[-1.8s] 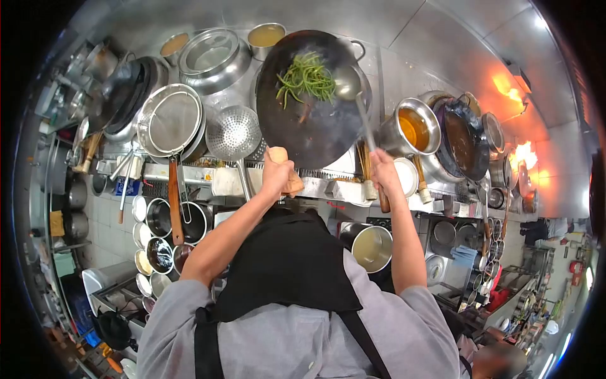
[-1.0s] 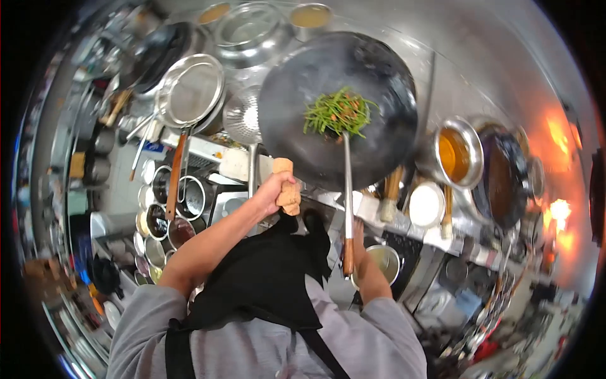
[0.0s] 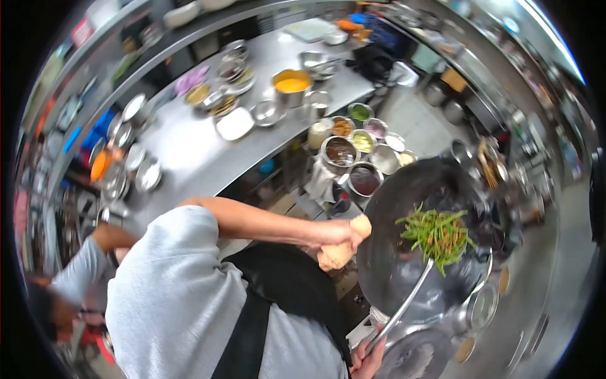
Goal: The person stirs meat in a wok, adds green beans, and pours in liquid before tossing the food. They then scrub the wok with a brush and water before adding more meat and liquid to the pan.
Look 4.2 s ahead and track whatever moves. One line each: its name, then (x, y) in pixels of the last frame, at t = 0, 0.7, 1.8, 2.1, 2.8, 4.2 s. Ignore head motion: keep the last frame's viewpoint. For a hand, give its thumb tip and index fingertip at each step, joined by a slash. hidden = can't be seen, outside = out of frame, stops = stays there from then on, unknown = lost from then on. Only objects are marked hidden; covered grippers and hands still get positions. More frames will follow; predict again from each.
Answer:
black wok: (426, 242) (238, 159) (207, 179) (200, 174) (177, 149) (426, 273)
long steel ladle with wooden grip: (409, 301) (290, 124) (264, 132) (257, 119) (213, 134) (464, 326)
folded orange cloth: (343, 246) (220, 215) (214, 223) (206, 221) (169, 196) (382, 268)
stir-fried green beans: (437, 235) (254, 92) (237, 123) stops
left hand: (356, 249)/(359, 242) (220, 205)/(221, 204) (209, 214)/(209, 215) (202, 211)/(201, 212) (166, 184)/(164, 185) (391, 274)/(392, 266)
right hand: (381, 344)/(372, 339) (313, 149)/(300, 150) (287, 155)/(285, 145) (288, 145)/(285, 134) (258, 146)/(253, 135) (407, 353)/(414, 346)

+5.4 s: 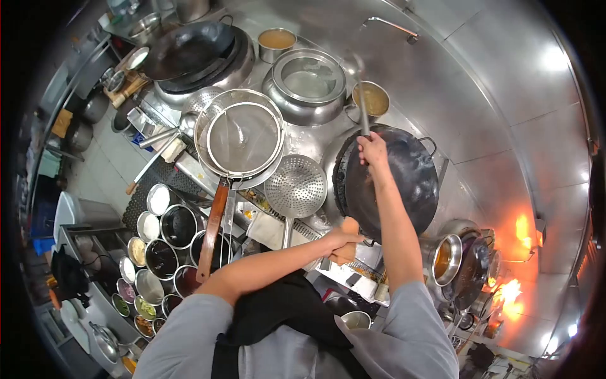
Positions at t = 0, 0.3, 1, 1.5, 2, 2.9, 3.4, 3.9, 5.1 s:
long steel ladle with wooden grip: (363, 109) (340, 119) (355, 227) (345, 179) (327, 97) (361, 197) (366, 228) (364, 226) (345, 232)
folded orange cloth: (346, 242) (295, 203) (363, 249) (341, 254) (312, 112) (368, 236) (366, 255) (366, 248) (331, 288)
bamboo wok brush: (397, 273) (397, 273) (397, 273) (397, 273) (397, 273) (438, 282) (411, 221) (413, 222) (414, 229)
left hand: (359, 236)/(355, 233) (305, 196)/(310, 188) (373, 245)/(368, 247) (348, 260)/(343, 246) (323, 109)/(321, 116) (363, 233)/(373, 239) (374, 249)/(377, 251) (376, 241)/(380, 246) (323, 300)/(326, 281)
right hand: (358, 138)/(360, 137) (349, 139)/(344, 137) (339, 295)/(336, 287) (340, 284)/(340, 282) (376, 296)/(381, 294) (417, 306)/(424, 295) (399, 241)/(400, 237) (399, 244)/(401, 242) (414, 256)/(426, 244)

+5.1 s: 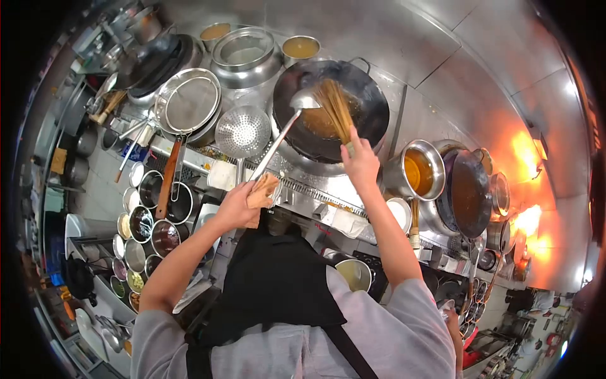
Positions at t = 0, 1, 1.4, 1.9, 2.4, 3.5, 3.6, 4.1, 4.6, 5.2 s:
long steel ladle with wooden grip: (276, 144) (270, 135) (266, 143) (253, 181) stops
folded orange cloth: (262, 193) (250, 193) (243, 193) (268, 212) (307, 157) (304, 155) (302, 153) (300, 151) (288, 145) (286, 132)
bamboo wok brush: (338, 116) (340, 94) (335, 88) (311, 102) (311, 106) (298, 111) (312, 132) (309, 124) (301, 111) (342, 156)
left hand: (257, 209)/(256, 186) (237, 201)/(240, 190) (229, 204)/(232, 192) (276, 216)/(263, 210) (303, 140)/(300, 148) (308, 150)/(297, 147) (308, 149)/(295, 147) (309, 145)/(296, 144) (296, 143)/(280, 136) (295, 129)/(277, 116)
right hand: (350, 144)/(358, 126) (356, 123)/(359, 104) (345, 109)/(348, 93) (323, 112)/(325, 111) (317, 118)/(320, 112) (306, 122)/(310, 117) (324, 142)/(328, 136) (321, 141)/(321, 132) (309, 125)/(314, 117) (348, 179)/(356, 167)

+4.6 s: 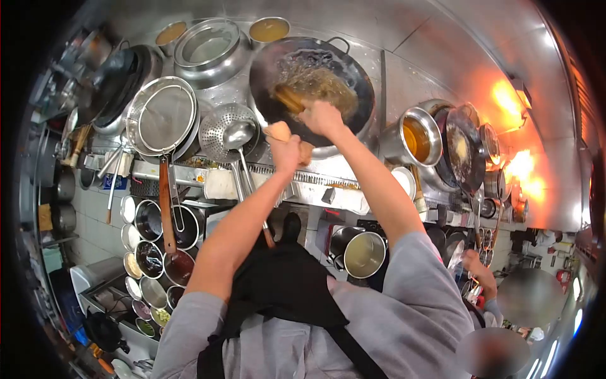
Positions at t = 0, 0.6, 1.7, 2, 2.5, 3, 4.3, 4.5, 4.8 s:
long steel ladle with wooden grip: (249, 177) (249, 177) (249, 177) (249, 177) (255, 91) (237, 62) (247, 175) (249, 176) (252, 179)
folded orange cloth: (288, 140) (285, 128) (278, 128) (288, 138) (228, 177) (156, 196) (272, 199) (274, 200) (289, 156)
bamboo wok brush: (293, 100) (348, 143) (377, 156) (367, 158) (367, 158) (367, 158) (371, 166) (351, 121) (323, 79)
left hand: (297, 137)/(276, 131) (295, 124)/(271, 112) (289, 123)/(266, 115) (291, 131)/(277, 131) (219, 160)/(247, 155) (151, 187)/(169, 175) (278, 204)/(264, 196) (278, 201)/(264, 194) (290, 145)/(284, 145)
right hand: (306, 115)/(308, 104) (359, 164)/(362, 149) (368, 164)/(381, 156) (295, 216)/(302, 209) (269, 136)/(270, 139) (235, 65)/(232, 66) (356, 183)/(362, 178) (356, 155)/(363, 133) (331, 89)/(333, 87)

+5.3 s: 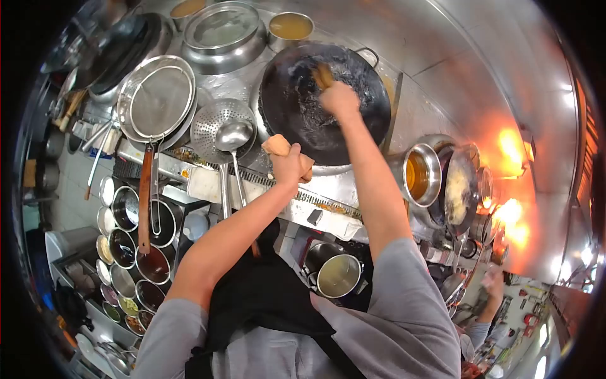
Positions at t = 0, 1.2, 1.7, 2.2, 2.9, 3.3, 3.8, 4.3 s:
black wok: (325, 103) (324, 100) (325, 101) (320, 103) (374, 111) (367, 112) (324, 104) (324, 107)
folded orange cloth: (287, 155) (294, 159) (295, 160) (273, 162) (370, 114) (323, 130) (280, 152) (248, 225)
bamboo wok brush: (326, 81) (321, 142) (336, 145) (307, 156) (350, 149) (332, 144) (362, 193) (355, 198)
left hand: (296, 145)/(287, 149) (304, 152)/(290, 150) (302, 155)/(289, 149) (281, 158)/(267, 150) (376, 144)/(345, 114) (332, 158)/(309, 136) (288, 149)/(275, 139) (236, 233)/(247, 209)
right hand: (330, 99)/(334, 99) (340, 157)/(338, 140) (351, 159)/(349, 146) (327, 185)/(325, 160) (356, 190)/(366, 169) (342, 188)/(357, 168) (346, 214)/(360, 205) (261, 239)/(261, 219)

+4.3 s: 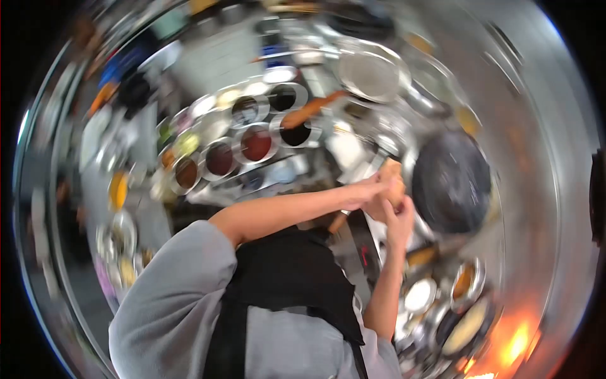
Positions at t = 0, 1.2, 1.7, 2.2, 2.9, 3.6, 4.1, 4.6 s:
long steel ladle with wooden grip: (367, 175) (367, 175) (370, 182) (374, 192) (456, 315) (469, 297) (457, 228) (443, 218)
folded orange cloth: (389, 185) (142, 269) (136, 289) (141, 205) (347, 175) (426, 143) (462, 177) (451, 133)
small steel bowl: hidden (120, 274) (132, 267) (159, 183) (388, 190) (455, 161) (470, 180) (472, 137)
chopped red meat and seasonings: hidden (120, 271) (132, 265) (167, 177) (393, 195) (454, 160) (457, 172) (459, 182)
left hand: (391, 176)/(396, 177) (134, 260)/(140, 256) (129, 278)/(132, 275) (141, 197)/(146, 197) (359, 176)/(362, 164) (438, 149)/(440, 140) (458, 170)/(466, 172) (459, 137)/(461, 125)
right hand: (383, 202)/(394, 192) (134, 228)/(135, 217) (331, 205)/(345, 207) (329, 225)/(333, 222) (429, 320)/(431, 320) (442, 315)/(447, 310) (438, 245)/(440, 241) (419, 245)/(422, 243)

